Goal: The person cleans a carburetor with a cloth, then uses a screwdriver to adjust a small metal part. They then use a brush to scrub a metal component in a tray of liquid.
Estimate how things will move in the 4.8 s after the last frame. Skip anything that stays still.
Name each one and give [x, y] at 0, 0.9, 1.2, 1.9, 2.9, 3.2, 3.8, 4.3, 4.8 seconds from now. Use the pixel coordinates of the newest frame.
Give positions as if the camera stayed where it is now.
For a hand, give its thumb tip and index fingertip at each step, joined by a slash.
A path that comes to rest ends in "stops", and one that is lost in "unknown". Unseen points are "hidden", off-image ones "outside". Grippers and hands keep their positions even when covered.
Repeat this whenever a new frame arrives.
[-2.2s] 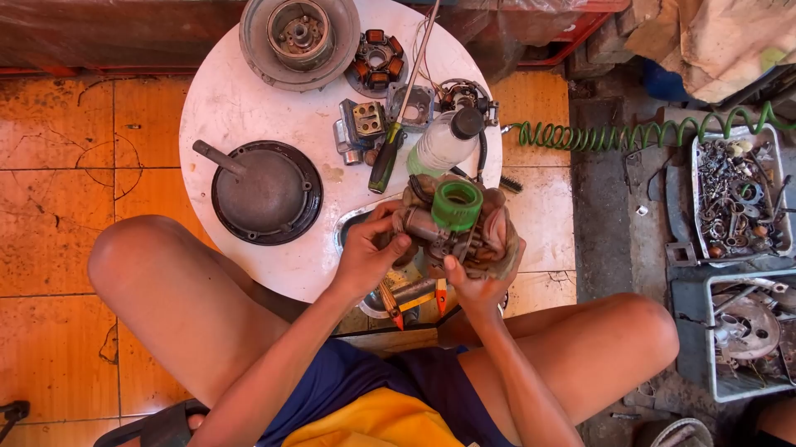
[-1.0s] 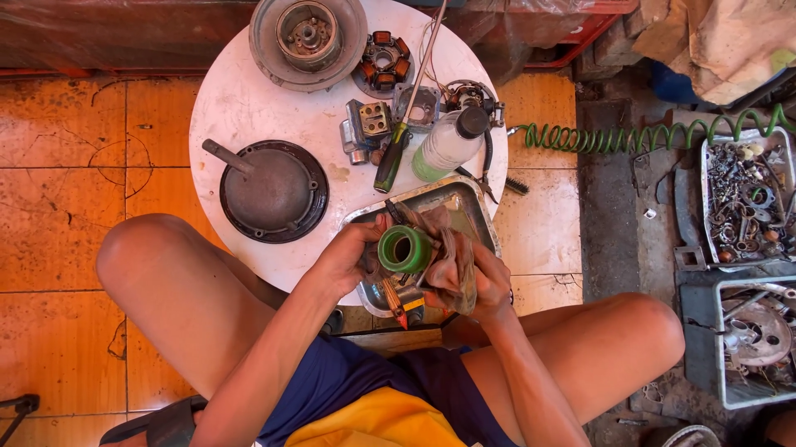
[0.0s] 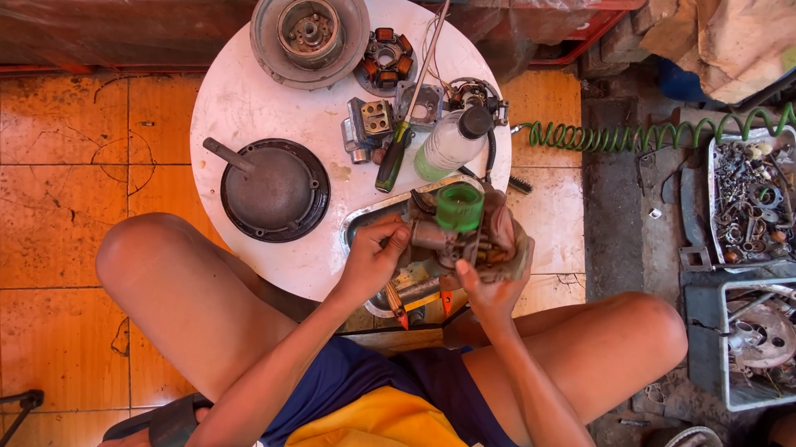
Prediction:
grey metal carburetor with green collar: [451, 232] [458, 230] [451, 234] [440, 236] [448, 238] [465, 220] [463, 216] stops
dirty brown cloth rag: [498, 238] [416, 219] [426, 220] [469, 234] [473, 241] [467, 249] [485, 238] stops
left hand: [408, 224]/[414, 252] [349, 187]/[377, 192] [393, 216]/[405, 201] [407, 214]/[394, 243] [394, 219]/[405, 234] [429, 245]/[434, 251] [437, 254]/[436, 247] [442, 257]/[440, 241] [451, 253]/[451, 236]
right hand: [463, 259]/[513, 219] [478, 249]/[522, 214] [462, 254]/[511, 218] [470, 235]/[497, 206] [476, 265]/[501, 237] [486, 234]/[516, 243] [467, 231]/[536, 222] [468, 232]/[522, 210] [472, 231]/[526, 211]

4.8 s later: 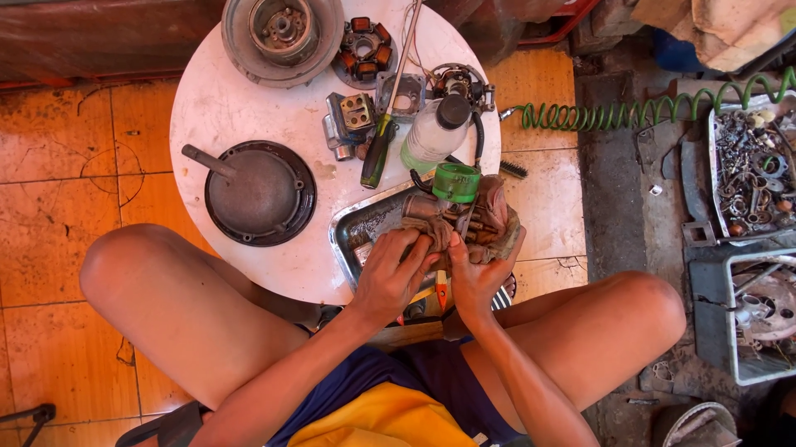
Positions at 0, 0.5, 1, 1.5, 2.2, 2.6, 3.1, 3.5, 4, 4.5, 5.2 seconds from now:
grey metal carburetor with green collar: [448, 209] [448, 206] [448, 206] [456, 207] [444, 210] [412, 218] [380, 205] [397, 212] [376, 187] [368, 187] [356, 183]
dirty brown cloth rag: [470, 227] [465, 231] [455, 234] [457, 245] [457, 232] [454, 230] [453, 227] [440, 226] [427, 222] [380, 235] [401, 217]
left hand: [436, 250]/[435, 233] [418, 235]/[422, 234] [387, 211]/[409, 221] [414, 231]/[425, 247] [417, 243]/[392, 209] [398, 241]/[384, 210] [362, 189]/[397, 200] [365, 201]/[378, 209] [352, 191]/[363, 202] [340, 200]/[343, 221] [336, 201]/[344, 205]
right hand: [458, 226]/[512, 202] [462, 241]/[504, 228] [473, 221]/[501, 217] [480, 208]/[514, 218] [454, 233]/[516, 210] [440, 245]/[482, 209] [524, 231]/[492, 208] [439, 238]/[461, 202] [444, 233]/[449, 202] [379, 254]/[376, 235] [426, 224]/[433, 209]

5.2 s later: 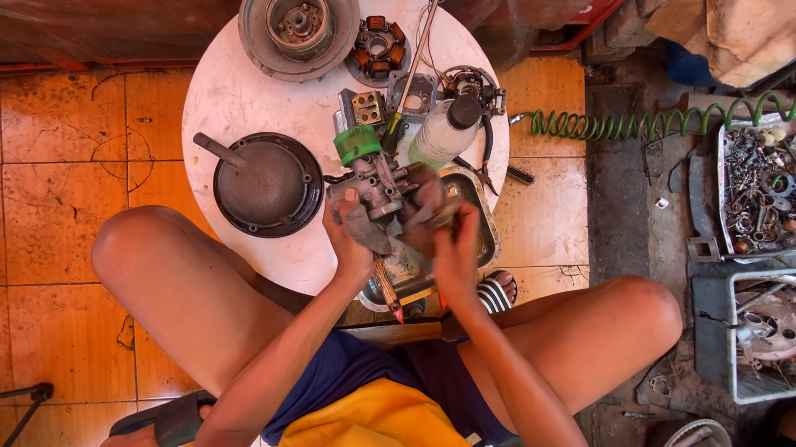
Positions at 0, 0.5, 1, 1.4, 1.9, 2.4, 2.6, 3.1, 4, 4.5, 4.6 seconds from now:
grey metal carburetor with green collar: [371, 178] [443, 212] [464, 234] [412, 225] [333, 209] [350, 195] [347, 192] [322, 176] [271, 169] [240, 167] [247, 166]
dirty brown cloth rag: [413, 214] [471, 226] [455, 291] [442, 272] [436, 235] [447, 212] [456, 200] [433, 150] [389, 132] [421, 116] [426, 106]
left hand: [349, 194]/[357, 199] [442, 242]/[423, 201] [381, 246]/[396, 160] [421, 219]/[402, 186] [254, 167]/[318, 157] [279, 146]/[336, 140] [267, 141]/[340, 143] [240, 137]/[306, 135] [176, 142]/[247, 125] [132, 144]/[203, 125] [155, 148]/[219, 133]
right hand: [437, 222]/[444, 207] [451, 229]/[476, 220] [489, 254]/[520, 218] [442, 256]/[472, 226] [397, 315]/[393, 274] [439, 241]/[437, 232] [465, 233]/[471, 198] [404, 246]/[423, 164] [428, 130]/[421, 103] [417, 92]/[468, 134] [432, 117]/[481, 137]

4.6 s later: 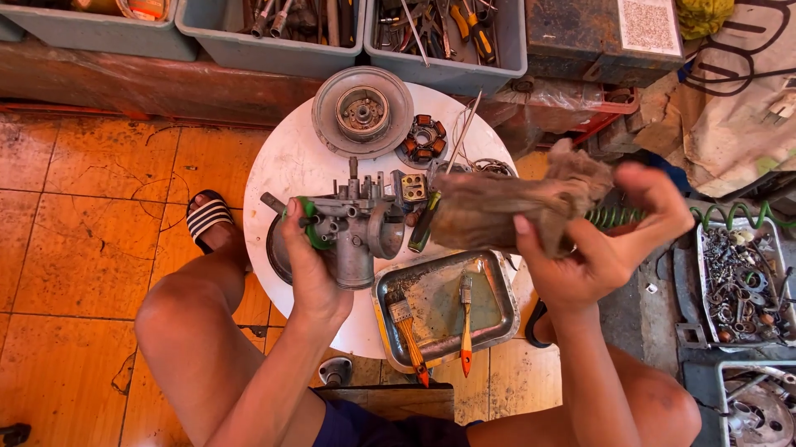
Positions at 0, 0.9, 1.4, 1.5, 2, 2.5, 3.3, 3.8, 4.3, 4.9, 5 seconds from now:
grey metal carburetor with green collar: [353, 227] [380, 230] [381, 233] [383, 231] [392, 234] [389, 232] [377, 229] [381, 233] [383, 229] [367, 231] [369, 230]
dirty brown cloth rag: [516, 205] [458, 246] [449, 240] [456, 223] [426, 301] [458, 231] [430, 280] [454, 231] [439, 271] [461, 260] [465, 258]
left hand: [292, 208]/[332, 199] [335, 212]/[351, 201] [348, 202]/[366, 211] [348, 197]/[365, 210] [380, 233]/[371, 199] [362, 196]/[373, 206] [347, 209]/[357, 199] [345, 199]/[366, 208] [348, 204]/[361, 220] [314, 206]/[344, 200] [321, 205]/[349, 200]
right hand: [523, 214]/[556, 232] [446, 261]/[447, 266] [451, 243]/[457, 261] [441, 249]/[456, 272] [444, 274]/[439, 266] [434, 251]/[457, 259] [432, 269]/[426, 263] [451, 246]/[465, 272] [445, 267]/[431, 269] [470, 272]/[475, 276] [465, 271]/[472, 290]

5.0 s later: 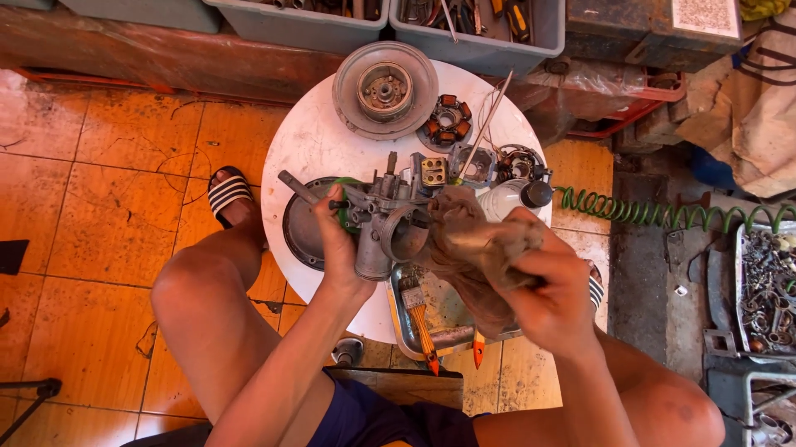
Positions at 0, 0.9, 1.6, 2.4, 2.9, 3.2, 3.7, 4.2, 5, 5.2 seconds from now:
grey metal carburetor with green collar: [379, 217] [392, 217] [400, 211] [394, 201] [405, 205] [405, 206] [398, 210] [412, 214] [421, 207] [409, 211]
dirty brown cloth rag: [476, 252] [462, 226] [442, 243] [440, 226] [441, 238] [441, 237] [466, 239] [469, 226] [458, 232] [452, 240]
left hand: [331, 190]/[361, 186] [355, 192]/[375, 198] [389, 198]/[370, 187] [357, 193]/[358, 196] [397, 213]/[375, 195] [401, 222]/[371, 195] [360, 209]/[361, 206] [401, 221]/[382, 205] [420, 214]/[396, 211] [386, 207]/[376, 210]
right hand: [476, 265]/[482, 286] [470, 247]/[458, 267] [446, 250]/[438, 257] [439, 245]/[428, 256] [435, 255]/[428, 272] [430, 255]/[419, 262] [469, 230]/[457, 237] [464, 236]/[460, 254] [451, 244]/[451, 262] [451, 259]/[455, 273]

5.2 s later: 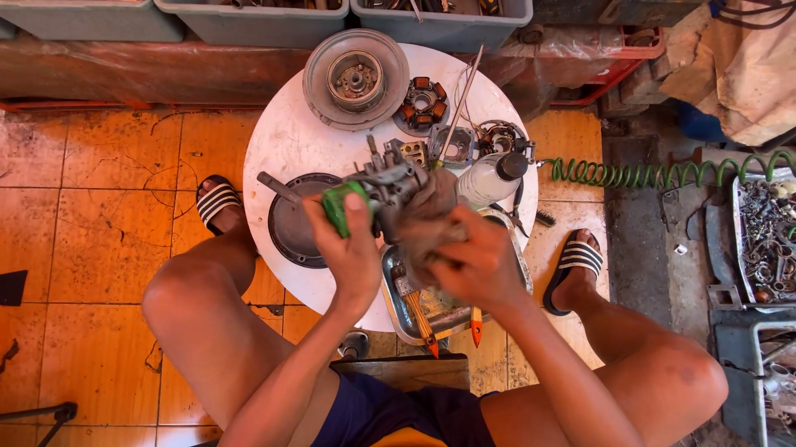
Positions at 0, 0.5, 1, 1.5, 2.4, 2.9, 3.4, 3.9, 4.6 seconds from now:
grey metal carburetor with green collar: [381, 199] [386, 202] [391, 204] [388, 206] [399, 240] [402, 226] [408, 230] [419, 217] [372, 238]
dirty brown cloth rag: [429, 223] [446, 241] [434, 258] [441, 261] [475, 218] [467, 191] [437, 187] [466, 175] [427, 215]
left hand: [355, 196]/[348, 201] [325, 186]/[354, 206] [320, 196]/[358, 179] [314, 195]/[356, 174] [383, 258]/[388, 209] [381, 233]/[380, 198] [380, 265]/[383, 204] [376, 230]/[375, 174] [357, 231]/[386, 197]
right hand: [430, 242]/[435, 256] [452, 244]/[444, 258] [424, 249]/[426, 247] [461, 234]/[453, 224] [471, 286]/[487, 271] [484, 188]/[480, 206] [407, 275]/[427, 199] [426, 225]/[462, 204] [425, 260]/[442, 274]

